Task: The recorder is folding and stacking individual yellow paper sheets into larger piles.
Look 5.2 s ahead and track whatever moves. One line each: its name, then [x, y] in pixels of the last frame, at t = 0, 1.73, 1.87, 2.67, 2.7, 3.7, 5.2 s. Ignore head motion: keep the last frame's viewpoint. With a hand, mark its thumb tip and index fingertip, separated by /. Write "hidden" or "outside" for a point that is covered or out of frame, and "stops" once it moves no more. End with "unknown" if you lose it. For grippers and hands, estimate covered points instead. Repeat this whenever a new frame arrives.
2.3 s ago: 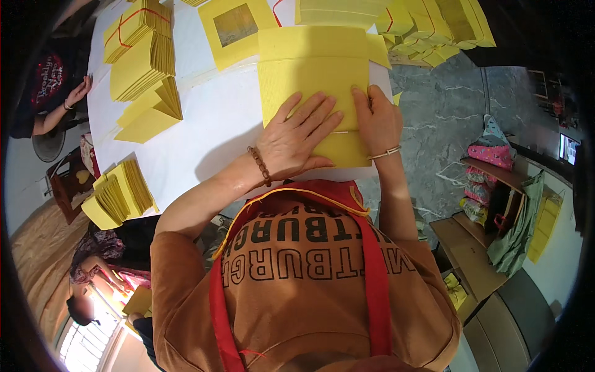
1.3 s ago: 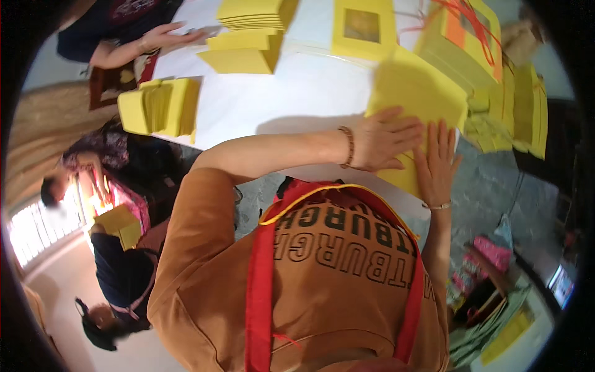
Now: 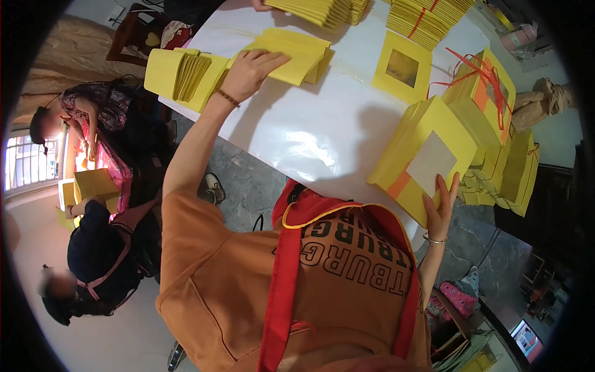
yellow paper sheet with foil square: [288, 54] [327, 29] [327, 30] [321, 31] [323, 31] [325, 23] [325, 23]
left hand: [270, 70]/[288, 58] [314, 40]/[332, 32] [311, 41]/[332, 33] [330, 55]/[331, 35] [330, 55]/[332, 35] [387, 186]/[408, 171] [402, 167]/[411, 160]

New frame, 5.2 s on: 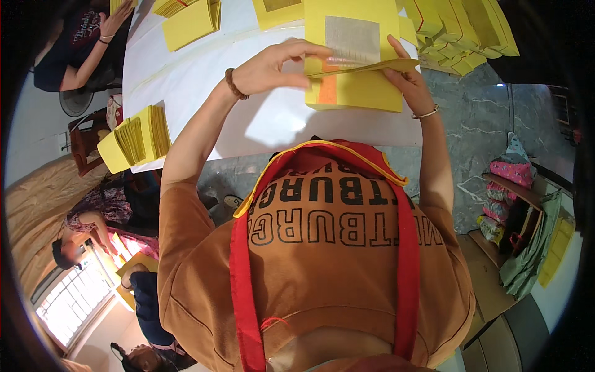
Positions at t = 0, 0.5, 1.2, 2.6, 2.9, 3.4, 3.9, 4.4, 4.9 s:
yellow paper sheet with foil square: [353, 51] [349, 63] [348, 42] [350, 35] [351, 34] [348, 31] [349, 33] [345, 30] outside
left hand: [317, 71]/[325, 59] [312, 83]/[320, 75] [312, 41]/[316, 56] [329, 53]/[347, 35] [345, 80]/[364, 56] [350, 96]/[365, 58] [347, 104]/[356, 59] [354, 77]/[357, 66] [316, 12]/outside
right hand: [382, 75]/[386, 41] [392, 90]/[388, 80] [389, 46]/[397, 63] [388, 42]/[396, 59] [387, 43]/[394, 60] [388, 43]/[393, 44] [367, 68]/[369, 39] [375, 66]/[375, 40] [384, 73]/[411, 26]

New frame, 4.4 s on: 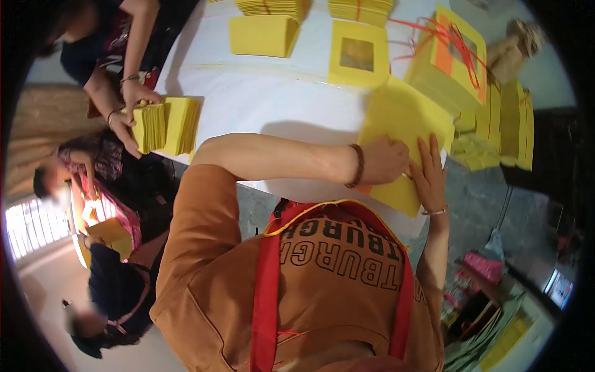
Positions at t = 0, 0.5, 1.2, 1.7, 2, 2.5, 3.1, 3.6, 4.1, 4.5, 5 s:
yellow paper sheet with foil square: [405, 135] [407, 102] [264, 38] [268, 38] [268, 36] [267, 27] [280, 55] stops
yellow paper sheet with foil square: hidden [403, 144] [403, 144] [403, 144] [403, 144] [403, 144] [401, 145] [402, 141] [404, 138] [405, 144] [398, 156]
left hand: [389, 169]/[395, 161] [392, 107]/[401, 97] [262, 55]/[271, 37] [266, 56]/[273, 38] [266, 59]/[273, 39] [266, 49]/[273, 28] [352, 191]/[369, 174] [370, 161]/[365, 158] [366, 150]/[362, 153] [345, 188]/[381, 150] [359, 163]/[365, 157]
right hand: [409, 165]/[419, 140] [414, 175]/[455, 145] [413, 186]/[423, 156] [412, 185]/[423, 156] [410, 186]/[420, 156] [405, 177]/[415, 148] [407, 170]/[413, 157] [423, 164]/[414, 158] [410, 177]/[416, 155] [417, 169]/[418, 153] [417, 192]/[416, 181]

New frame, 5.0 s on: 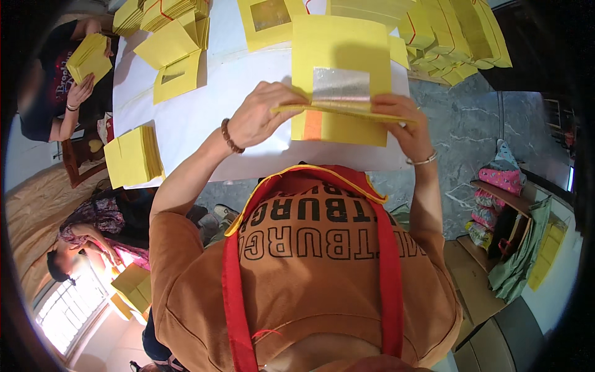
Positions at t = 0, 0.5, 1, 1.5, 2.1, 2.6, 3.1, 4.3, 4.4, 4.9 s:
yellow paper sheet with foil square: [341, 87] [341, 75] [340, 76] [340, 75] [336, 76] [342, 77] [346, 71] [341, 62] stops
left hand: [299, 112]/[305, 103] [302, 76]/[308, 82] [305, 70]/[306, 85] [300, 74]/[291, 78] [337, 142]/[353, 96] [339, 140]/[357, 90] [320, 78]/[305, 55] [312, 59]/[294, 30] [315, 64]/[292, 27] [344, 92]/[351, 62]
right hand: [382, 119]/[376, 107] [378, 93]/[385, 83] [375, 94]/[380, 81] [373, 91]/[379, 80] [369, 88]/[370, 66] [358, 97]/[360, 68] [355, 105]/[373, 61] [370, 86]/[392, 58] [370, 90]/[395, 57] [380, 80]/[395, 60]

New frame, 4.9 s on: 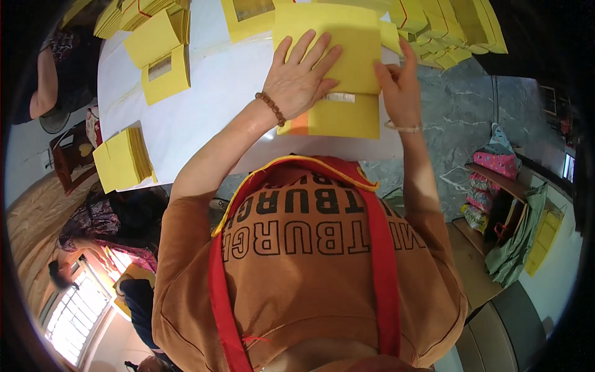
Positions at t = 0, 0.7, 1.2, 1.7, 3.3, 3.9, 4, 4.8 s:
yellow paper sheet with foil square: [328, 54] [332, 54] [336, 45] [101, 87] [177, 36] hidden hidden hidden
stack of folded yellow sheets: [162, 33] [162, 33] [162, 33] [162, 33] [176, 39] [173, 46] [174, 46] [185, 40]
left hand: [333, 82]/[339, 51] [337, 96]/[348, 64] [354, 83]/[347, 71] [91, 99]/[97, 87] [172, 48]/[173, 32] [157, 57]/[156, 45] [157, 59]/[155, 46] [174, 60]/[172, 51]
right hand: [371, 69]/[386, 47] [351, 122]/[360, 86] [392, 106]/[387, 77] [226, 93]/[214, 82] [192, 31]/[202, 19] [185, 45]/[216, 9] [185, 48]/[217, 10] [197, 50]/[204, 29]

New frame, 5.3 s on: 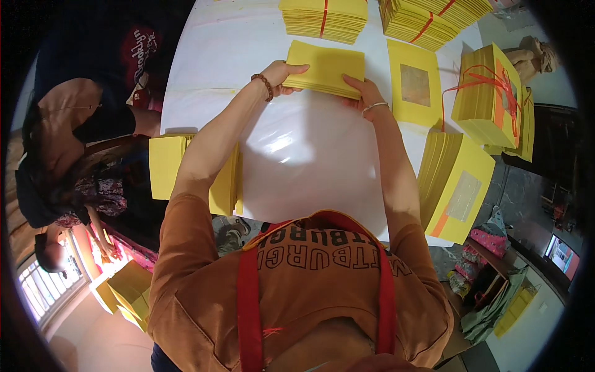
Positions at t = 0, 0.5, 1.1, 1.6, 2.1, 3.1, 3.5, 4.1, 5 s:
stack of folded yellow sheets: [324, 70] [320, 60] [321, 62] [319, 60] [319, 62] [326, 56] [341, 77] stops
left hand: [309, 66]/[308, 73] [303, 59]/[296, 60] [307, 62]/[281, 48] [313, 85]/[315, 59] [318, 85]/[319, 56] [327, 79]/[337, 46] [422, 155]/[430, 137] [426, 224]/[431, 213] [435, 214]/[430, 206]
right hand: [345, 74]/[343, 76] [335, 68]/[348, 63] [333, 69]/[344, 48] [331, 74]/[347, 54] [329, 76]/[342, 52] [493, 182]/[497, 159] [472, 210]/[475, 197] [461, 204]/[461, 197] [475, 212]/[462, 201]

